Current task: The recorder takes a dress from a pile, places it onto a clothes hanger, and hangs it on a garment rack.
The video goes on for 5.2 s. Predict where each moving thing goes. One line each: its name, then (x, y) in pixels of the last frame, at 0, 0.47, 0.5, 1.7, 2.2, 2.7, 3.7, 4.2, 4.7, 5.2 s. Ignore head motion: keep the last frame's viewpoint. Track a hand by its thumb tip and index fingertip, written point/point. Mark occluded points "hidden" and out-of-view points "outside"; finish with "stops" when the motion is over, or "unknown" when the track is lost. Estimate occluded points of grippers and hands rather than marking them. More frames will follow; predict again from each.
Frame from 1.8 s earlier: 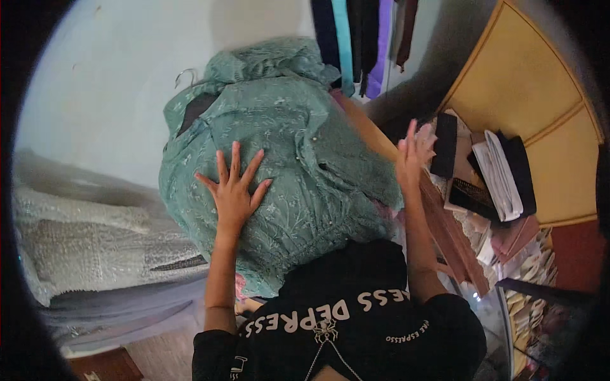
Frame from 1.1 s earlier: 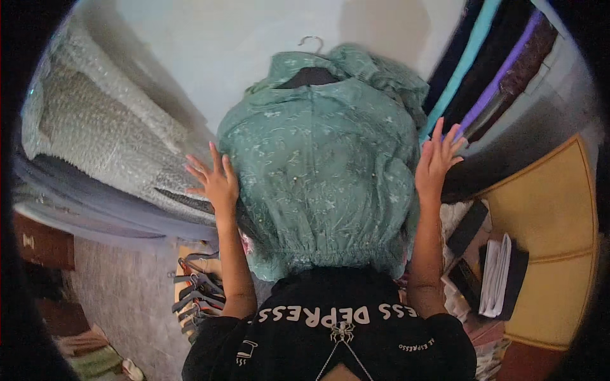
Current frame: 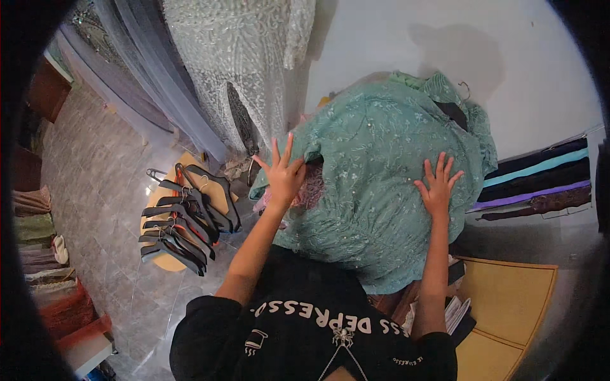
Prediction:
left hand: (300, 168)/(301, 162) (307, 191)/(315, 180) (306, 192)/(314, 179) (244, 220)/(246, 208) (246, 230)/(241, 220) (226, 230)/(216, 218) (313, 192)/(310, 169) (341, 156)/(352, 136) (396, 148)/(410, 130) (395, 145)/(409, 130)
right hand: (412, 182)/(422, 159) (377, 139)/(391, 114) (364, 146)/(373, 121) (353, 179)/(330, 173) (270, 204)/(268, 184) (255, 210)/(259, 194) (362, 158)/(364, 134) (390, 185)/(398, 162) (365, 221)/(369, 199) (345, 233)/(353, 214)

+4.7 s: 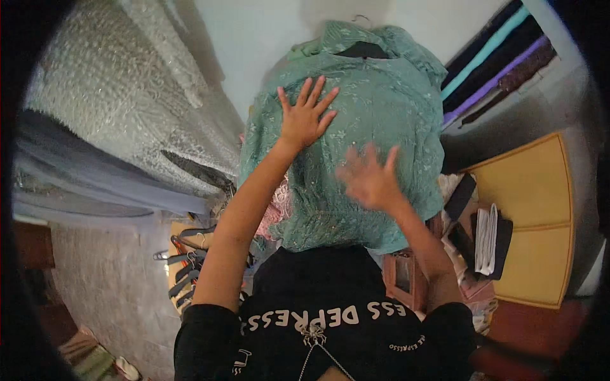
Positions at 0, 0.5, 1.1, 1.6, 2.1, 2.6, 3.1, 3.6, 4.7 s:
left hand: (336, 113)/(338, 88) (333, 111)/(338, 89) (329, 107)/(332, 84) (385, 160)/(392, 133) (379, 154)/(382, 131) (377, 155)/(381, 132) (378, 155)/(383, 133) (357, 210)/(365, 194) (283, 277)/(277, 266)
right hand: (347, 195)/(338, 174) (335, 216)/(331, 196) (380, 192)/(398, 175) (385, 227)/(396, 213) (382, 224)/(392, 208) (377, 235)/(389, 222) (364, 260)/(373, 247) (354, 250)/(354, 237) (344, 267)/(329, 267)

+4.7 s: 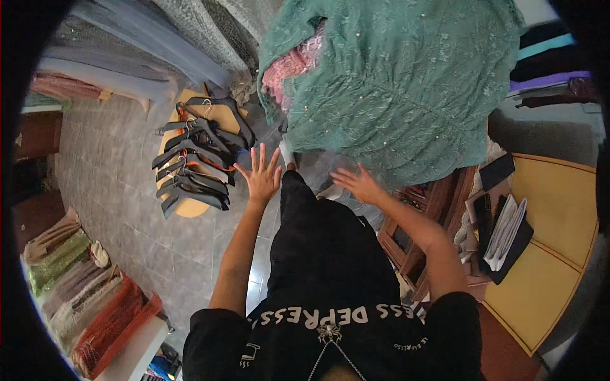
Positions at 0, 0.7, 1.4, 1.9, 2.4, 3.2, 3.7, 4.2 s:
green embroidered dress: (391, 81) (391, 81) (391, 81) (391, 81) (391, 81) (391, 81) (391, 81) (413, 53)
left hand: (280, 166)/(278, 148) (300, 178)/(298, 159) (346, 167)/(351, 147) (360, 151)/(367, 130) (327, 103)/(326, 79) outside outside outside
right hand: (353, 183)/(336, 176) (343, 185)/(329, 177) (361, 197)/(360, 182) (372, 216)/(374, 202) (390, 130)/(399, 109) (459, 37)/(467, 23) outside outside

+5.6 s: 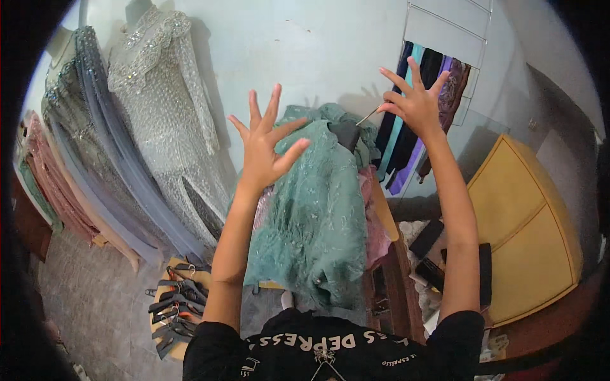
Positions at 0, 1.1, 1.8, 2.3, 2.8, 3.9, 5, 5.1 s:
green embroidered dress: (315, 210) (375, 314) (364, 289) (338, 274) (317, 183) (310, 182) (322, 186) (322, 186)
black hanger with metal hook: (347, 133) (442, 234) (383, 195) (338, 192) (323, 89) (315, 116) stops
left hand: (312, 147)/(302, 124) (330, 222)/(309, 198) (320, 216)/(295, 207) (279, 221)/(249, 211) (281, 117)/(259, 113) (298, 142)/(297, 126) (320, 161)/(325, 147) unknown
right hand: (380, 111)/(392, 100) (467, 175)/(482, 157) (414, 241)/(443, 214) (408, 235)/(423, 223) (372, 131)/(386, 117) (330, 177)/(330, 162) (337, 167)/(344, 152) (348, 178)/(356, 167)

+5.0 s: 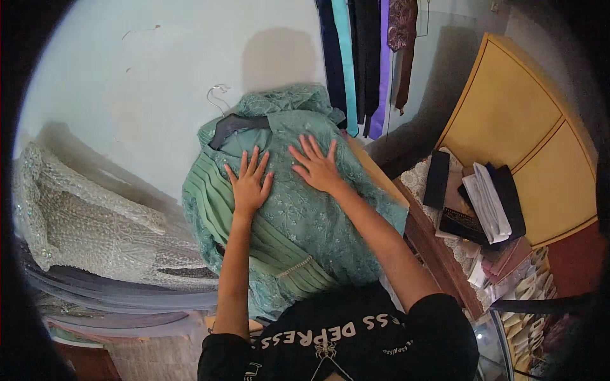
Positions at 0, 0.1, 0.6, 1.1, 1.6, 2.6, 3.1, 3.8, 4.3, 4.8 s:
green embroidered dress: (291, 210) (291, 210) (283, 204) (292, 202) (285, 208) (277, 211) (277, 211) (281, 218) (284, 224) (283, 217)
right hand: (294, 166)/(291, 144) (314, 169)/(316, 150) (372, 195)/(377, 185) (349, 190)/(352, 167) (390, 216)/(400, 205) (350, 195)/(364, 168) (312, 146)/(322, 118) (271, 196)/(253, 186) (253, 260)/(233, 263) (234, 253)/(209, 258)

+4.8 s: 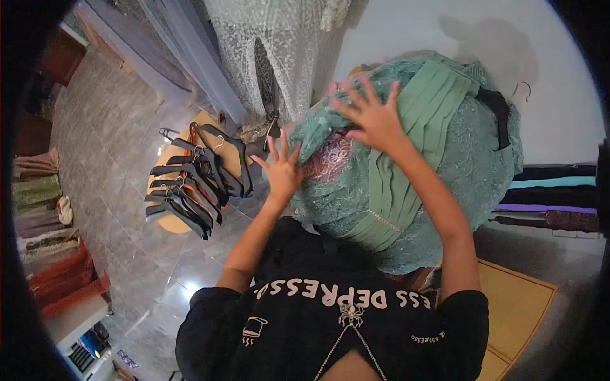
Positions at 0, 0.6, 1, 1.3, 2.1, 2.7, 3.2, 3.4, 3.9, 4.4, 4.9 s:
left hand: (298, 167)/(298, 143) (283, 178)/(278, 163) (249, 178)/(241, 157) (240, 180)/(234, 160) (374, 155)/(389, 131) (434, 86)/(445, 65) (445, 78)/(429, 56) (448, 77)/(435, 57) (441, 73)/(437, 61) (444, 70)/(440, 62) (446, 87)/(445, 63)
right hand: (354, 133)/(336, 105) (349, 95)/(355, 69) (287, 134)/(291, 114) (280, 185)/(275, 173) (394, 182)/(403, 155) (401, 196)/(413, 177) (445, 206)/(465, 199) (450, 204)/(466, 197) (504, 166)/(504, 166) (496, 161)/(502, 156) (485, 217)/(502, 223)

